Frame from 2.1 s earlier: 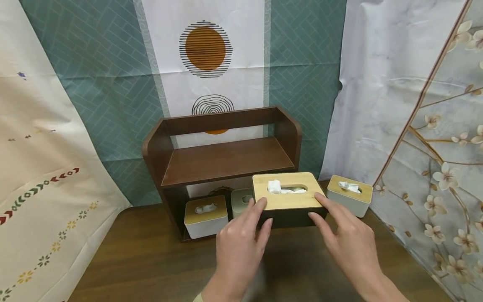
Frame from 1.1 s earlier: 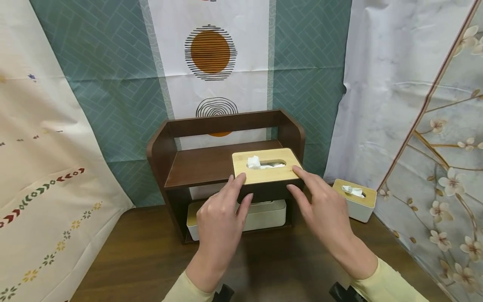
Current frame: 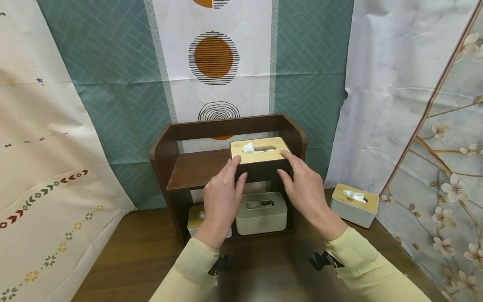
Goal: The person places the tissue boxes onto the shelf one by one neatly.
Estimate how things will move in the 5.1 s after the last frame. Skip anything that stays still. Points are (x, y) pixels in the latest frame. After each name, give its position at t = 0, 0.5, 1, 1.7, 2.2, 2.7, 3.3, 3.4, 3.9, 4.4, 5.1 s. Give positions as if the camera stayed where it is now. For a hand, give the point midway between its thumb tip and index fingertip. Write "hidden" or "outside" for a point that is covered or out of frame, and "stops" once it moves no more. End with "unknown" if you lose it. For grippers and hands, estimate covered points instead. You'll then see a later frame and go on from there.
left hand: (242, 166) (241, 162) (240, 163) (240, 164) (242, 169) (247, 179) (270, 196) (273, 200) (288, 212) (308, 220) (326, 223)
right hand: (278, 161) (276, 159) (275, 160) (276, 160) (279, 169) (286, 186) (301, 201) (303, 204) (314, 215) (327, 223) (340, 228)

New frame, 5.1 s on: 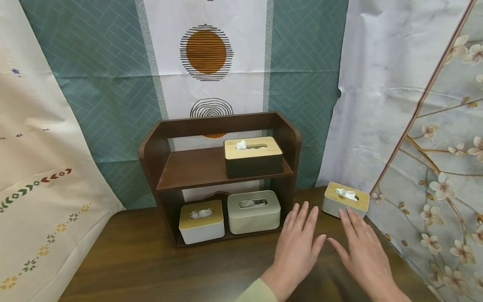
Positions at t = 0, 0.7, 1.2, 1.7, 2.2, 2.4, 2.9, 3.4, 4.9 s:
white tissue box with wooden lid: (346, 202) (346, 202) (346, 202) (346, 202) (346, 202) (346, 202) (346, 202) (346, 201) (342, 212)
right hand: (334, 226) (345, 222) (348, 218) (349, 216) (350, 213) (351, 213) (351, 210) (349, 210) (344, 220)

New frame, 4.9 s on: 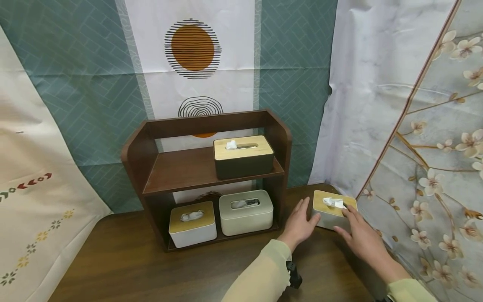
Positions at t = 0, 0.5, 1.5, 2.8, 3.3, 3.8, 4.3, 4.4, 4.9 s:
white tissue box with wooden lid: (334, 211) (331, 217) (330, 220) (326, 221) (316, 223) (301, 226) (279, 224) (274, 224) (251, 224)
left hand: (313, 205) (312, 214) (315, 217) (310, 217) (299, 222) (283, 225) (260, 225) (255, 225) (231, 227)
right hand: (337, 218) (336, 225) (340, 223) (340, 222) (330, 226) (315, 227) (293, 224) (289, 224) (266, 223)

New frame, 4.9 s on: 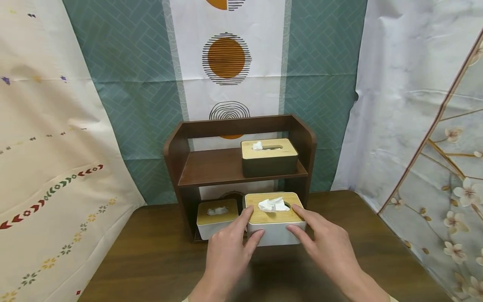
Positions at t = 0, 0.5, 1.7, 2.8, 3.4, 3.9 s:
white tissue box with wooden lid: (275, 218) (251, 214) (215, 184) (212, 168) (212, 165) (212, 160)
left hand: (256, 220) (230, 219) (192, 191) (190, 169) (192, 172) (192, 167)
right hand: (289, 219) (264, 215) (227, 182) (224, 165) (230, 163) (232, 161)

